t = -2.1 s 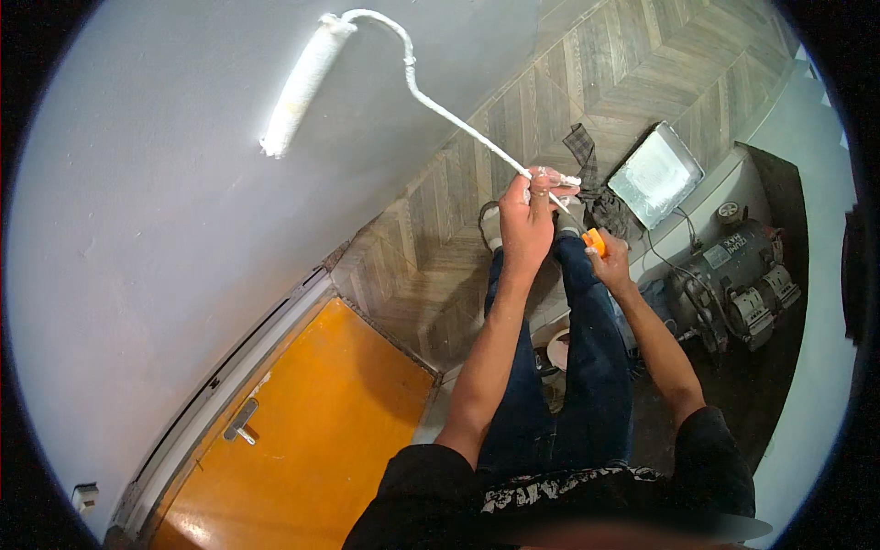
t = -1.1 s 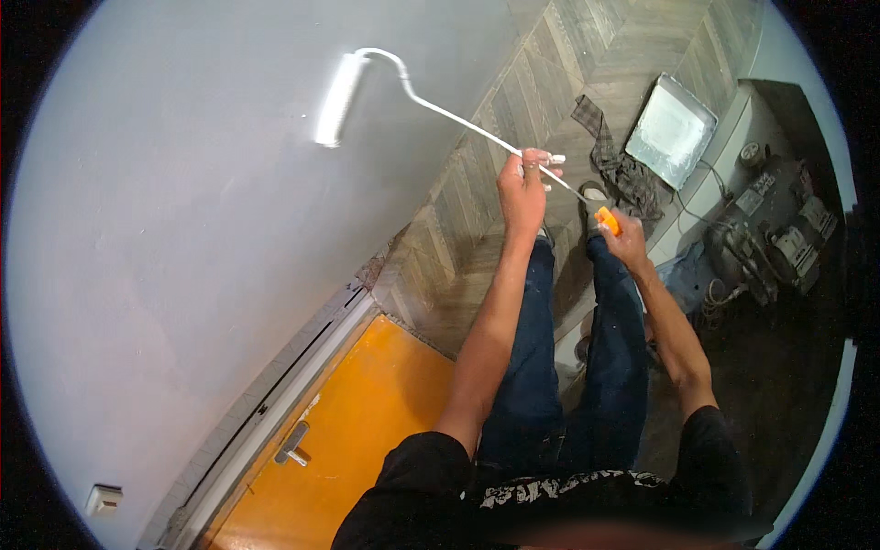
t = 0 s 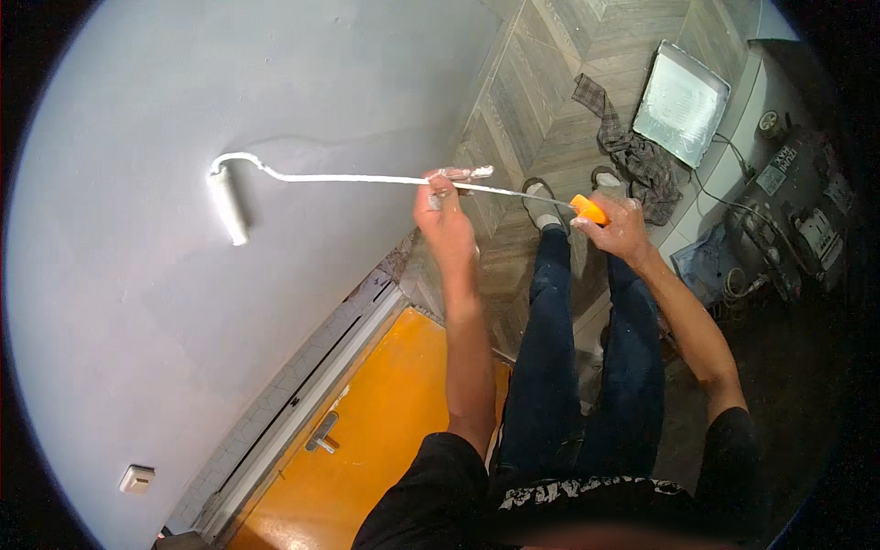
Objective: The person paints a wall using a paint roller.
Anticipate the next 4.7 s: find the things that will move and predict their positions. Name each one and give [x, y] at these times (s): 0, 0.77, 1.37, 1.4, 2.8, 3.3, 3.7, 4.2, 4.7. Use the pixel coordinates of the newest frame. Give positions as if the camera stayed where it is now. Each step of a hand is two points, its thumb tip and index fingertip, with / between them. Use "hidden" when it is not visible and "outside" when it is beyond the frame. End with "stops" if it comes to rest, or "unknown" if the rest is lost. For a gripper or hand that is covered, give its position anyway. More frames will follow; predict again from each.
long paint roller with orange handle: [371, 179] [585, 111] [569, 120] [569, 120] [377, 149] [380, 129] [442, 75] [370, 61] [507, 68]
left hand: [440, 170]/[464, 171] [278, 173]/[312, 174] [260, 163]/[301, 165] [261, 163]/[302, 164] [517, 163]/[509, 152] [549, 152]/[534, 148] [564, 111]/[558, 114] [536, 53]/[529, 53] [588, 86]/[588, 92]
right hand: [579, 219]/[590, 205] [655, 242]/[657, 245] [650, 245]/[656, 251] [650, 246]/[656, 251] [569, 220]/[582, 210] [600, 210]/[611, 201] [612, 183]/[617, 177] [612, 152]/[625, 145] [635, 158]/[647, 161]

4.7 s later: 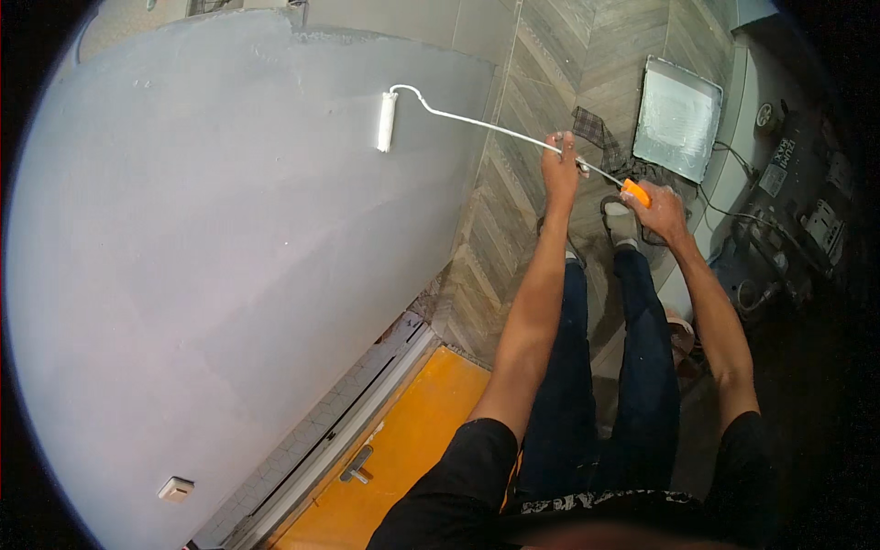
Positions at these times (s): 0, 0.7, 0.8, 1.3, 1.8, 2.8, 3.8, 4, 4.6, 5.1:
long paint roller with orange handle: [495, 128] [406, 174] [430, 160] [482, 185] [262, 318] [469, 128] [413, 127] [35, 357] hidden [96, 454]
left hand: [569, 134]/[571, 138] [489, 141]/[495, 132] [522, 142]/[529, 138] [547, 200]/[583, 216] [452, 249]/[495, 172] [503, 170]/[497, 160] [461, 369]/[466, 359] [484, 388]/[485, 383] [447, 366]/[453, 357] [440, 339]/[447, 328]
right hand: [623, 196]/[637, 195] [593, 206]/[610, 189] [605, 208]/[620, 195] [629, 417]/[652, 361] outside [609, 239]/[597, 199] [684, 304]/[653, 218] unknown

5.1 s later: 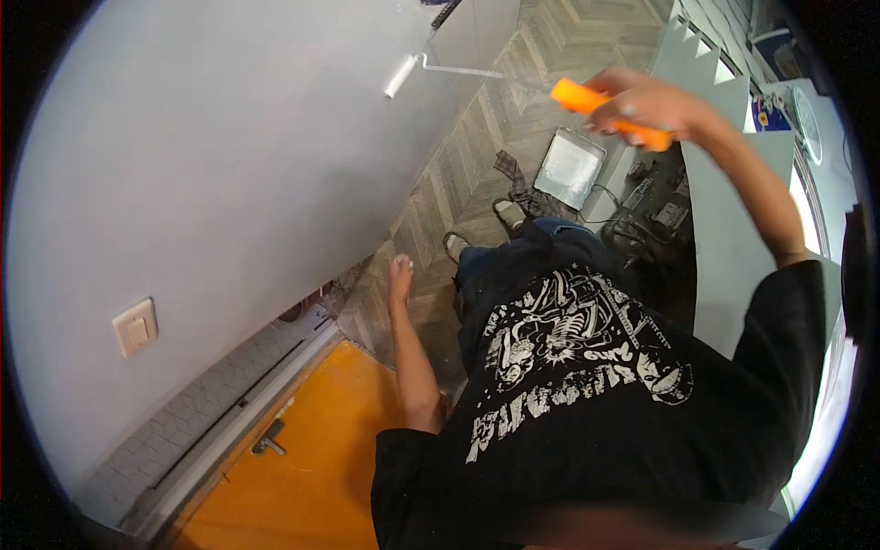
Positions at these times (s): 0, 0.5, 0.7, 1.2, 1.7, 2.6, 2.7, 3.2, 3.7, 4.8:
long paint roller with orange handle: [488, 74] [473, 71] outside [434, 56] [425, 76] [425, 158] [433, 142] [428, 168] [459, 155] [472, 166]
left hand: [406, 257]/[406, 257] [450, 241]/[446, 240] [438, 266]/[436, 268] [432, 259]/[431, 261] [429, 290]/[429, 292] [424, 321]/[423, 323] [432, 333]/[432, 336] [420, 366]/[419, 367] [404, 363]/[403, 366] [356, 336]/[350, 337]
right hand: [600, 123]/[591, 102] [621, 106]/[605, 78] [736, 84]/[710, 77] [686, 100]/[652, 76] [682, 115]/[638, 83] [497, 182]/[500, 187] [515, 174]/[517, 177] [487, 205]/[488, 203] [492, 205]/[490, 196] [484, 227]/[486, 216]

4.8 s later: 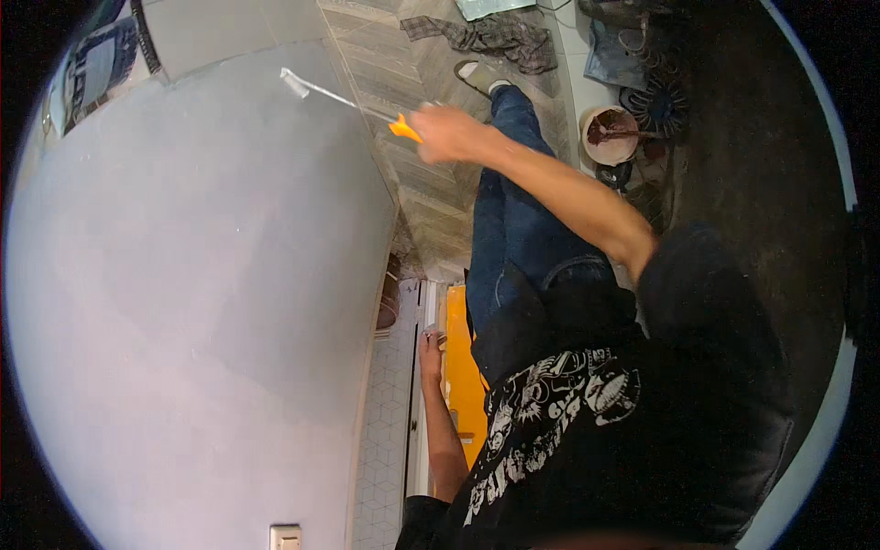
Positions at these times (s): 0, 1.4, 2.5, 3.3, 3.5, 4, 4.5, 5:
long paint roller with orange handle: [351, 103] outside [509, 26] [538, 4] [544, 1] [404, 60] [356, 76] [352, 65]
left hand: [433, 330]/[431, 328] [483, 331]/[492, 332] [500, 320]/[509, 323] [501, 308]/[512, 311] [495, 306]/[506, 304] [510, 311]/[518, 309] [527, 311]/[537, 311] [519, 321]/[531, 316]
right hand: [436, 147]/[427, 131] [509, 21]/[511, 22] [541, 78]/[542, 82] [605, 77]/[605, 78] [624, 84]/[624, 82] [532, 82]/[528, 65] [425, 76]/[427, 58] [396, 62]/[411, 58]

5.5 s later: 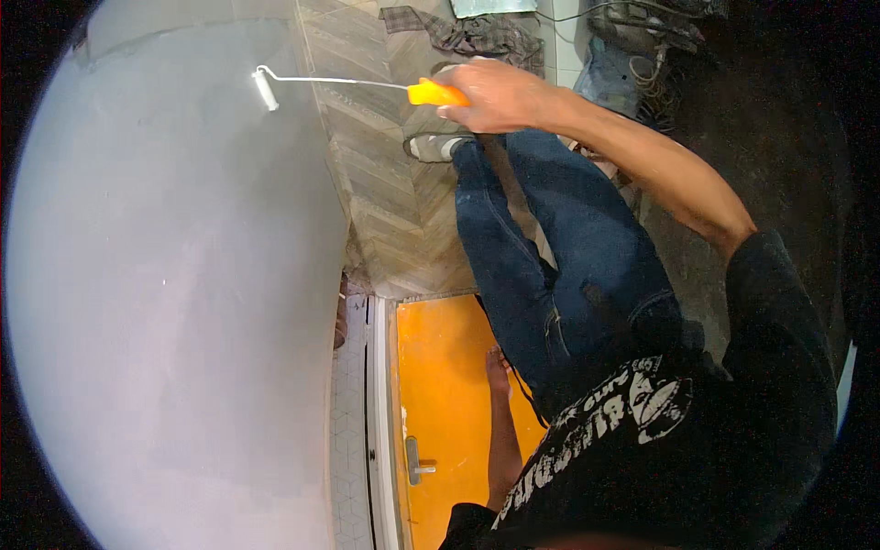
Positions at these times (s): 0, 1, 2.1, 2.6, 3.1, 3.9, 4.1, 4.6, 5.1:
long paint roller with orange handle: [344, 81] [353, 142] [372, 228] [347, 294] [325, 200] [315, 334] [321, 272] [326, 397] [315, 393]
left hand: [489, 348]/[501, 345] [514, 352]/[523, 348] [399, 249]/[406, 222] [364, 272]/[362, 258] [331, 177]/[338, 176] [333, 282]/[341, 276] [328, 231]/[337, 233] [354, 359]/[358, 344] [313, 333]/[322, 323]
right hand: [442, 116]/[442, 92] [452, 164]/[441, 140] [546, 274]/[522, 229] [563, 327]/[536, 285] [421, 231]/[419, 213] [549, 371]/[529, 324] [475, 320]/[468, 281] [593, 420]/[575, 380] [555, 426]/[540, 382]

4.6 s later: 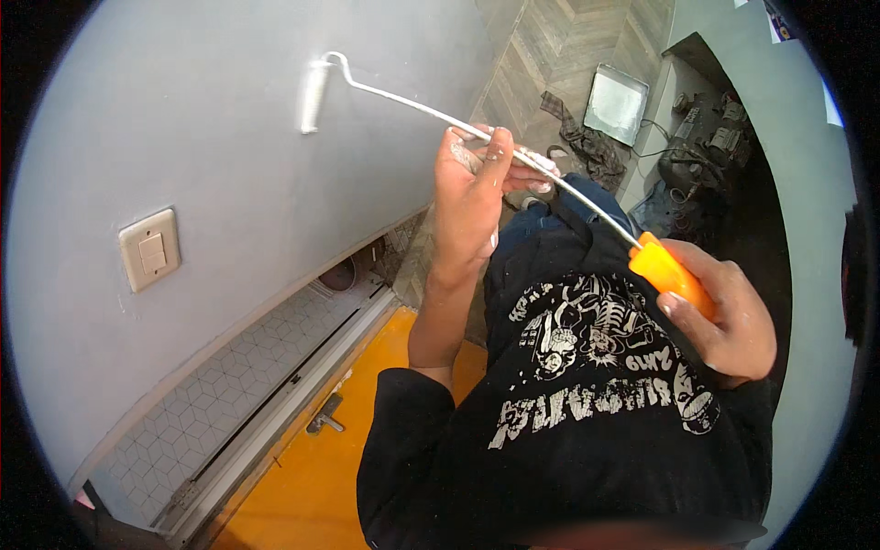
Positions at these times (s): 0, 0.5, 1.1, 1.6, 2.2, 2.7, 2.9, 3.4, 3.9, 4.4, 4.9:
long paint roller with orange handle: [461, 125] [452, 119] [443, 113] [374, 125] [446, 132] [290, 117] [391, 126] [230, 68] [449, 123] [445, 113] [432, 112]
left hand: [502, 128]/[498, 138] [472, 109]/[470, 123] [486, 116]/[481, 123] [451, 121]/[439, 124] [505, 146]/[494, 146] [390, 118]/[379, 122] [456, 141]/[455, 145] [322, 82]/[335, 89] [502, 140]/[506, 146] [506, 123]/[515, 132] [500, 118]/[508, 124]
right hand: [666, 300]/[659, 249] [639, 272]/[636, 227] [589, 190]/[586, 174] [516, 163]/[519, 151] [567, 195]/[573, 187] [472, 167]/[479, 157] [513, 183]/[517, 175] [416, 142]/[424, 135] [558, 187]/[562, 180] [620, 187]/[629, 179] [591, 180]/[595, 176]

